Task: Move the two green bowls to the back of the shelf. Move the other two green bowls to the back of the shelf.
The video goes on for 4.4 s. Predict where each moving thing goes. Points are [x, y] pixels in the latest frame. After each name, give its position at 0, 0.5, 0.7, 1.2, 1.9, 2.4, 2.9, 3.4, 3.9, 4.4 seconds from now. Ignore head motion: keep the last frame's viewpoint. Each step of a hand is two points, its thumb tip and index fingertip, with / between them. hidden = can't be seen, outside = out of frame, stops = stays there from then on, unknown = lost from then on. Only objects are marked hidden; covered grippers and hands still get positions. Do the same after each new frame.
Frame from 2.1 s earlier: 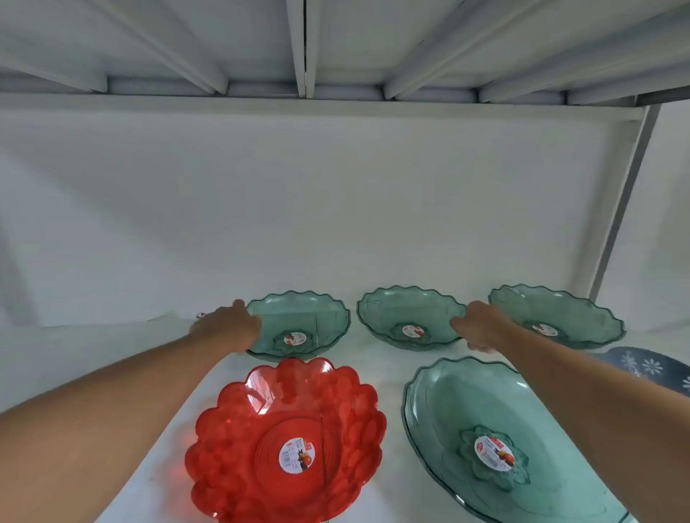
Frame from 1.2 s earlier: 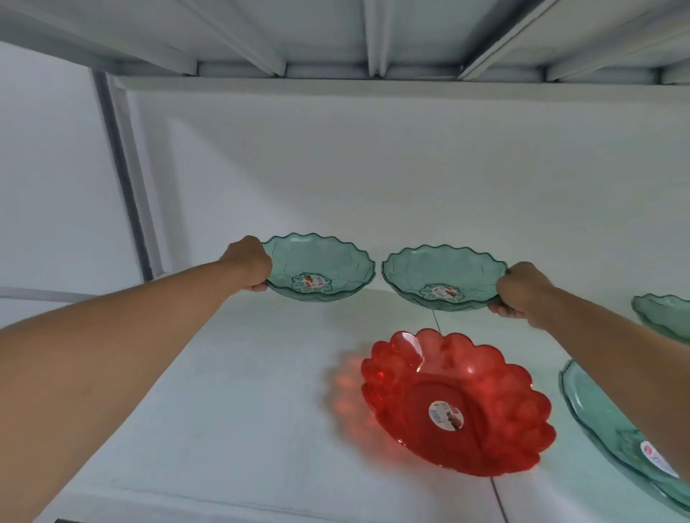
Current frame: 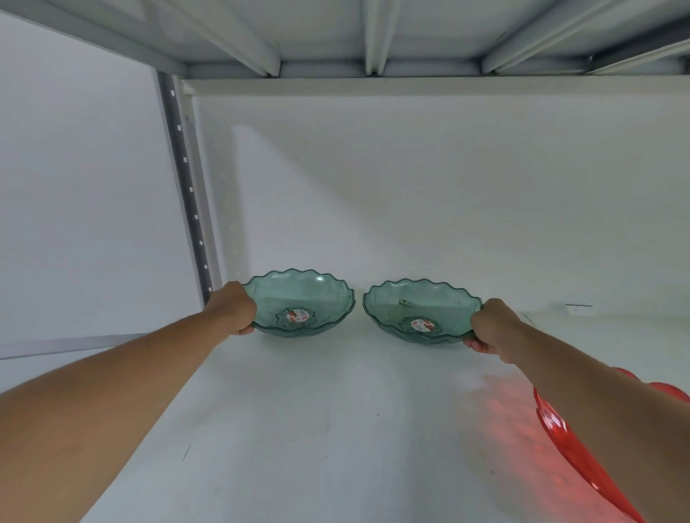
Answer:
green scalloped bowl: outside outside outside outside outside outside outside outside outside [671, 323]
left hand: [242, 309]/[250, 306] [279, 265]/[254, 263] [323, 255]/[308, 244] [391, 267]/[373, 254] [685, 306]/[634, 299] outside outside outside outside/[687, 317] [650, 296]/[631, 313]
right hand: [485, 328]/[473, 328] [465, 287]/[478, 284] [433, 281]/[437, 268] [469, 285]/[472, 272] outside outside outside outside outside outside

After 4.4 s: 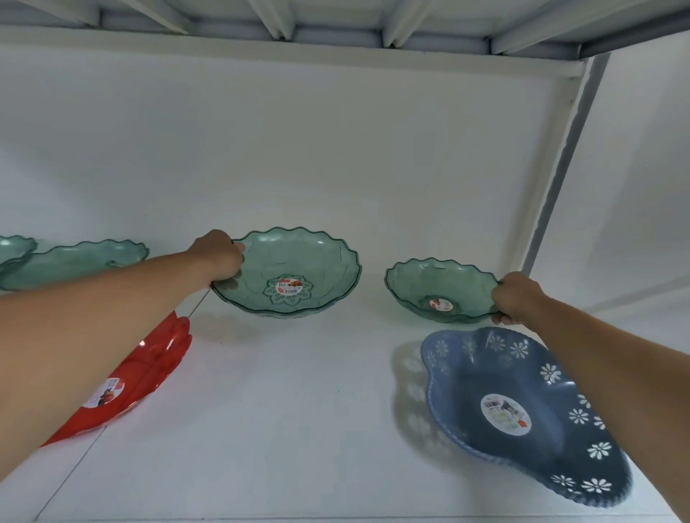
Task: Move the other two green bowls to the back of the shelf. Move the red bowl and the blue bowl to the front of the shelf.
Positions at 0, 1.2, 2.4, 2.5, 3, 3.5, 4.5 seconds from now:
green scalloped bowl: [287, 272] [5, 245] outside outside outside outside outside
green scalloped bowl: [444, 290] [233, 251] [90, 240] [89, 243] [92, 263] [84, 261] [84, 261]
left hand: [242, 247]/[237, 263] outside outside outside outside outside [77, 279]/[109, 271]
right hand: [505, 301]/[498, 307] [267, 257]/[267, 264] [110, 245]/[116, 249] [114, 244]/[115, 248] [119, 261]/[118, 262] [92, 239]/[132, 233] [211, 323]/[261, 314]

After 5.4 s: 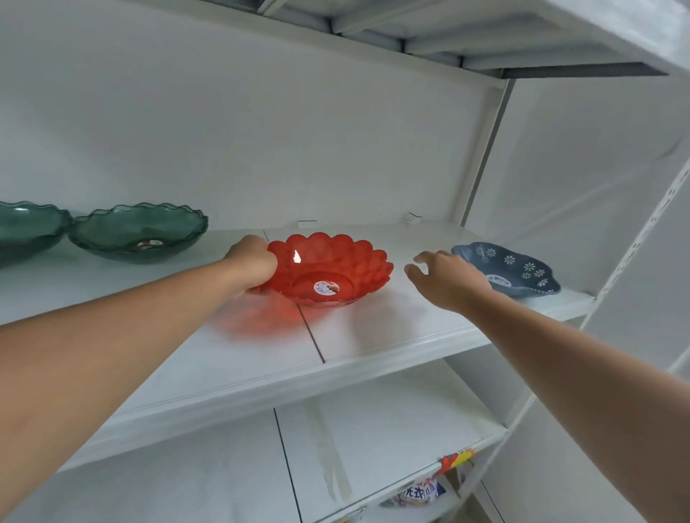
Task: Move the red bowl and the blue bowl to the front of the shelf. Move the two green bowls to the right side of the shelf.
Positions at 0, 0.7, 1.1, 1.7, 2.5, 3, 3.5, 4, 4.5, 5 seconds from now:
red scalloped bowl: [325, 270] [426, 253] [407, 250] [285, 264] outside outside outside outside stops
blue bowl with white flowers: [507, 272] [514, 270] [503, 266] [412, 254] [251, 267] [186, 287] [128, 317] stops
left hand: [262, 263]/[274, 268] [384, 249]/[392, 253] [366, 245]/[372, 250] [206, 290]/[232, 284] outside outside outside outside outside outside
right hand: [409, 262]/[414, 258] [561, 267]/[565, 271] [543, 269]/[536, 274] [453, 258]/[447, 261] [314, 267]/[309, 271] [255, 278]/[254, 282] [208, 311]/[204, 316] [104, 220]/[142, 197] [148, 237]/[166, 239] [146, 220]/[172, 222]

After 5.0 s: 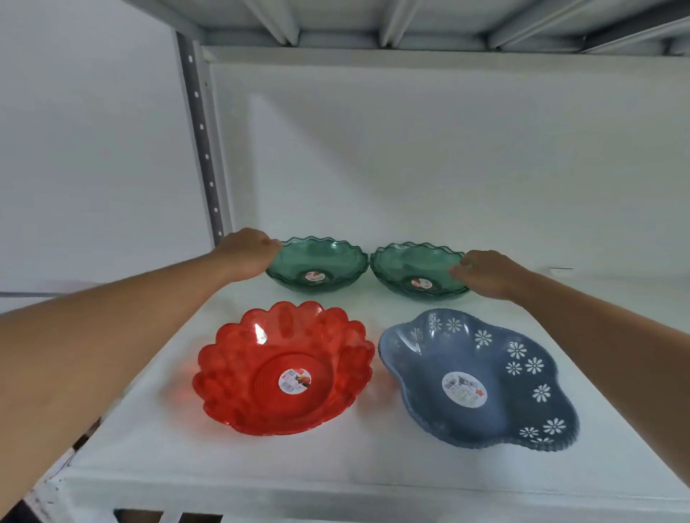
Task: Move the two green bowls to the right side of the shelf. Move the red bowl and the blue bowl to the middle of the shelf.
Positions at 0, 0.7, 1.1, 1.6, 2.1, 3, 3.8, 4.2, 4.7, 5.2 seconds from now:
green scalloped bowl: [317, 269] [319, 265] [361, 251] [462, 258] [525, 264] [667, 286] stops
green scalloped bowl: [418, 275] [427, 276] [478, 271] [593, 287] [670, 297] outside outside stops
green scalloped bowl: [317, 261] [319, 257] [361, 243] [462, 251] [525, 256] [665, 278] stops
green scalloped bowl: [418, 267] [427, 268] [478, 263] [594, 278] [670, 289] outside outside stops
left hand: [273, 240]/[257, 259] [285, 267]/[292, 270] [321, 246]/[332, 252] [423, 261]/[427, 264] [480, 263]/[484, 267] [638, 290]/[626, 287] outside/[649, 237] outside/[659, 261] [619, 286]/[554, 264] [462, 310]/[412, 289]
right hand: [453, 266]/[461, 267] [475, 279]/[468, 284] [529, 277]/[523, 275] [682, 293]/[676, 297] outside outside outside outside outside/[667, 268] [549, 305]/[522, 280]

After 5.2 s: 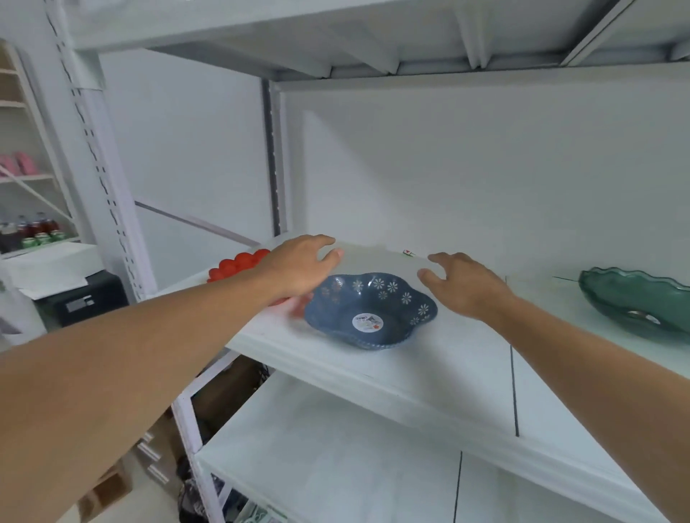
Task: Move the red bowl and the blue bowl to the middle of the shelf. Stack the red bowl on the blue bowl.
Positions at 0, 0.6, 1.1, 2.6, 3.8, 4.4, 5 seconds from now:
red scalloped bowl: [243, 272] [243, 272] [277, 273] outside outside outside outside
blue bowl with white flowers: [370, 311] [370, 311] [365, 309] outside outside outside outside
left hand: [338, 248]/[332, 240] [219, 252]/[225, 250] [246, 262]/[255, 271] [629, 327]/[665, 325] [687, 387]/[626, 349] outside [684, 364]/[624, 342]
right hand: [424, 266]/[432, 253] [401, 295]/[425, 288] [426, 328]/[433, 321] outside outside outside outside

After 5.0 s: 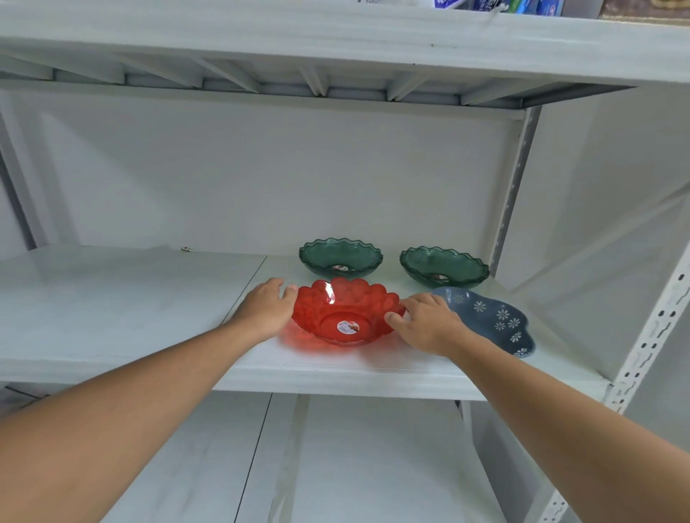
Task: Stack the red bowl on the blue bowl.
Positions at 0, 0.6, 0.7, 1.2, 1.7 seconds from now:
red scalloped bowl: [346, 312] [345, 312] [344, 310] [421, 272] [479, 296]
left hand: [292, 285]/[281, 281] [282, 304]/[296, 316] [283, 302]/[295, 315] [356, 262]/[368, 274] [411, 278]/[420, 293]
right hand: [389, 313]/[398, 318] [374, 345]/[392, 319] [373, 341]/[388, 323] [454, 309]/[465, 288] [518, 329]/[532, 292]

